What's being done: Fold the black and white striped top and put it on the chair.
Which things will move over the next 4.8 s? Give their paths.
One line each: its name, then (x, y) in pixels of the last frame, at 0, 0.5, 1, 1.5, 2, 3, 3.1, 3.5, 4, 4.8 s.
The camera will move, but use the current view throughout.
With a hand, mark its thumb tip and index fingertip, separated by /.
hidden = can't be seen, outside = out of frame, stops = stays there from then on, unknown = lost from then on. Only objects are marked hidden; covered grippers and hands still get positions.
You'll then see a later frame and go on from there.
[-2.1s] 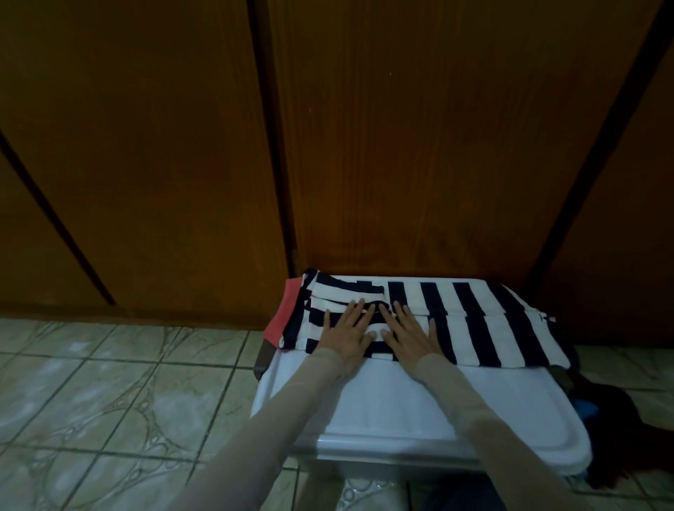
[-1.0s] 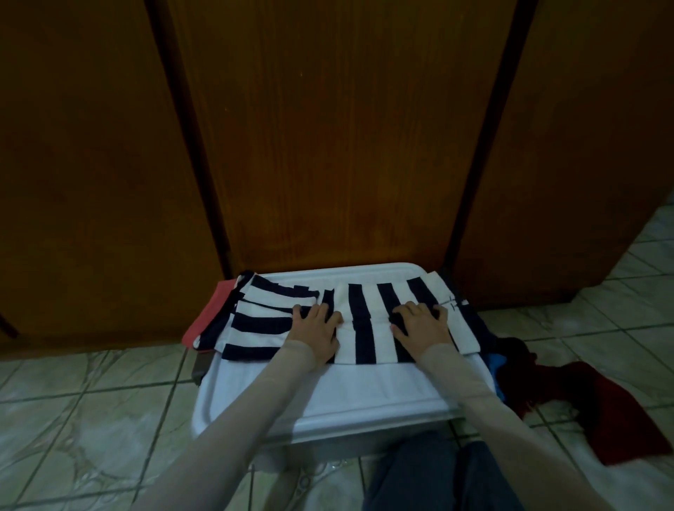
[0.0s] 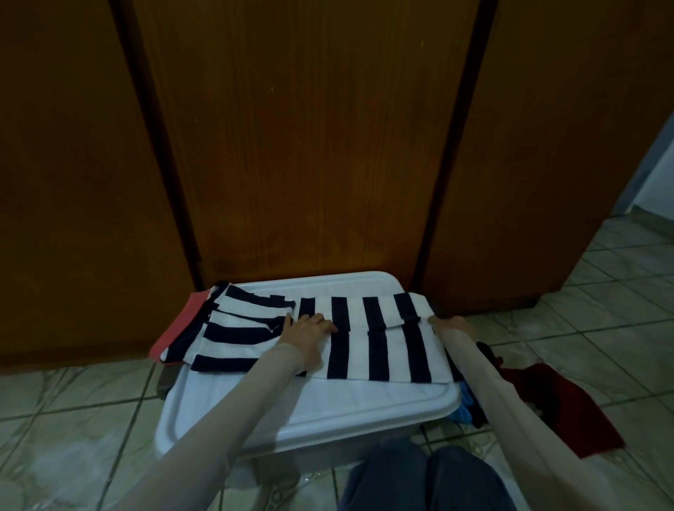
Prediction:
black and white striped top with pink collar: (311, 335) (300, 332) (280, 336) (311, 344) (291, 340) (302, 340) (309, 345) (324, 347) (327, 329) (332, 338)
left hand: (315, 352)/(336, 325) (347, 294)/(358, 310) (308, 315)/(309, 320) (357, 302)/(351, 298) (247, 285)/(250, 276) (276, 335)/(271, 312) (282, 336)/(280, 334) (278, 364)/(284, 333) (280, 328)/(277, 352) (327, 310)/(327, 287)
right hand: (430, 319)/(440, 328) (390, 289)/(387, 291) (364, 329)/(367, 320) (393, 335)/(401, 335) (335, 342)/(355, 312) (342, 327)/(337, 325) (340, 336)/(340, 333) (367, 357)/(349, 346) (372, 322)/(367, 333) (341, 315)/(343, 290)

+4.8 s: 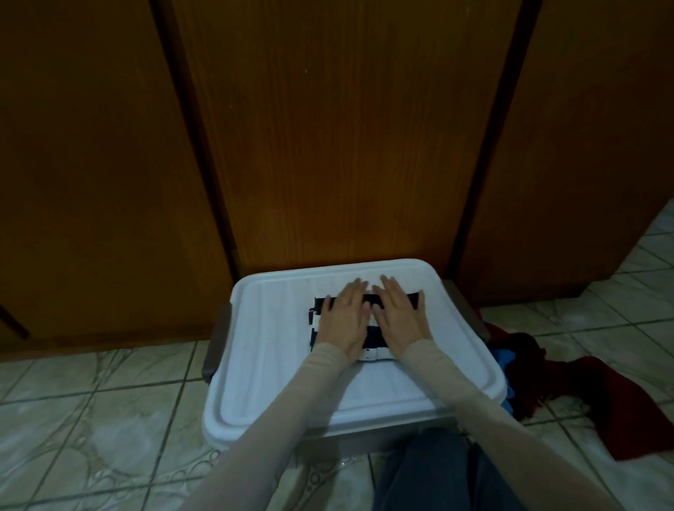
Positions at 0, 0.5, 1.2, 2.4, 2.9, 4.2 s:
black and white striped top with pink collar: (369, 327) (362, 333) (369, 320) (359, 329) (363, 325) outside
left hand: (363, 299)/(362, 276) (352, 320)/(352, 298) (332, 308)/(333, 306) (351, 343)/(332, 309) (313, 305)/(296, 308) (601, 283)/(574, 249)
right hand: (377, 304)/(378, 279) (368, 321)/(367, 295) (402, 309)/(407, 308) (389, 297)/(384, 283) (405, 291)/(420, 297) outside

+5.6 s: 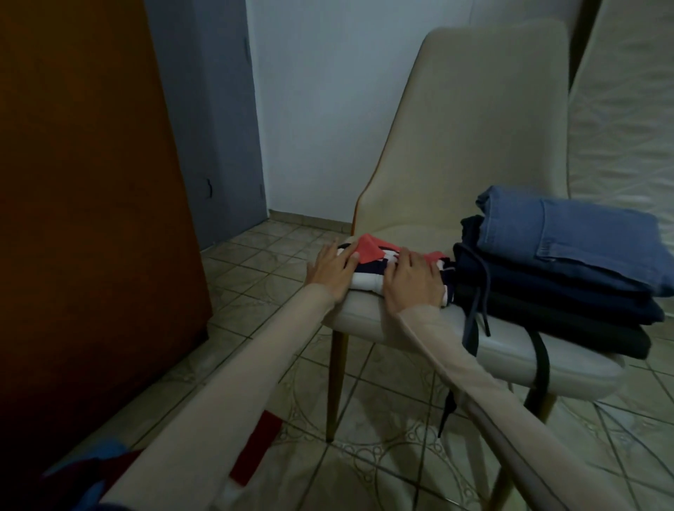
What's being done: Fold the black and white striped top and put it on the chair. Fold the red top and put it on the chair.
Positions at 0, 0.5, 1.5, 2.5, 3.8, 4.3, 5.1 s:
red polo top with number 6: (253, 448) (253, 448) (181, 460) (108, 426) (155, 409) (131, 399) outside
left hand: (355, 251)/(355, 236) (226, 351)/(227, 338) (126, 483)/(124, 470) (53, 276)/(44, 284) (20, 367)/(62, 269) (18, 267)/(28, 255) unknown
right hand: (395, 258)/(404, 249) (270, 342)/(258, 328) (185, 461)/(171, 453) (166, 343)/(141, 339) (189, 295)/(198, 282) (153, 246)/(171, 246) outside

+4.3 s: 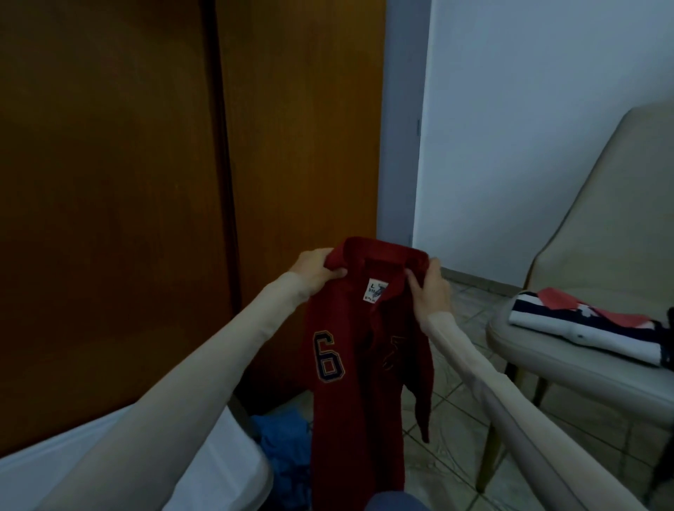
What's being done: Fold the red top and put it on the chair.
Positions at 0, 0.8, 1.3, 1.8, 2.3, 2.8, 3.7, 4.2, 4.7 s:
red polo top with number 6: (360, 369) (203, 364) (102, 436) outside outside outside outside outside outside
left hand: (348, 268)/(349, 262) (133, 279)/(147, 268) unknown
right hand: (408, 268)/(415, 270) (227, 247)/(246, 243) unknown

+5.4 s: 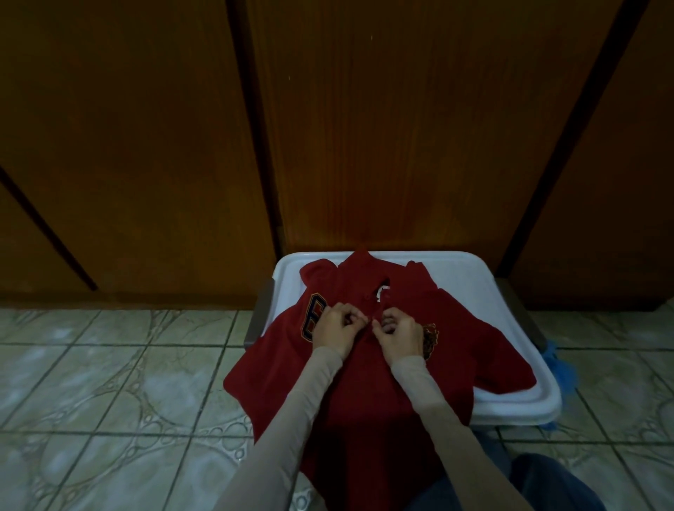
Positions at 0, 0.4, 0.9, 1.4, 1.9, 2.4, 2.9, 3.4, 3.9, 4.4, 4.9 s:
left hand: (364, 317)/(365, 321) (365, 319)/(367, 323) (362, 322)/(366, 322) (368, 314)/(366, 320) (365, 318)/(364, 321) (362, 321)/(362, 321) (366, 323)/(364, 320) (358, 335)/(365, 328) (372, 315)/(369, 314) stops
right hand: (375, 320)/(379, 320) (374, 320)/(379, 317) (374, 327)/(373, 324) (366, 327)/(372, 326) (371, 323)/(371, 326) (371, 322)/(370, 326) (381, 322)/(382, 311) (404, 327)/(395, 311) (392, 312)/(395, 316) (393, 323)/(400, 327) (380, 319)/(387, 317)

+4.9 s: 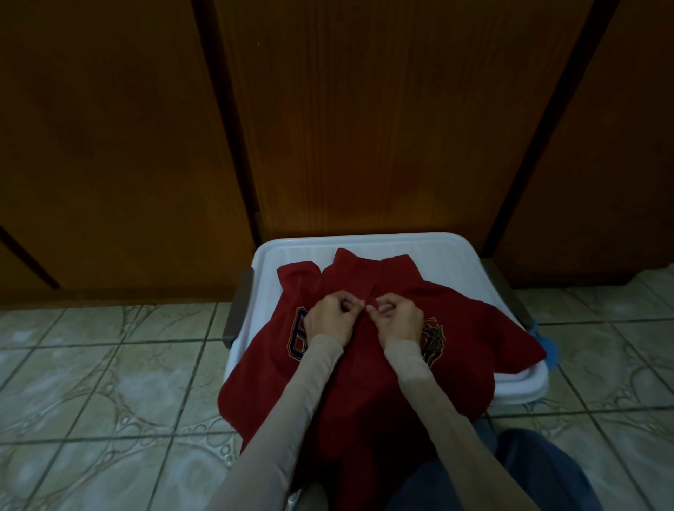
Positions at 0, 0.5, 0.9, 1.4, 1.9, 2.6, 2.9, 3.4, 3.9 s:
left hand: (361, 298)/(357, 303) (362, 298)/(361, 302) (364, 300)/(363, 305) (376, 298)/(367, 308) (363, 305)/(364, 307) (355, 300)/(360, 298) (342, 299)/(350, 296) (362, 305)/(361, 303) (366, 302)/(365, 305)

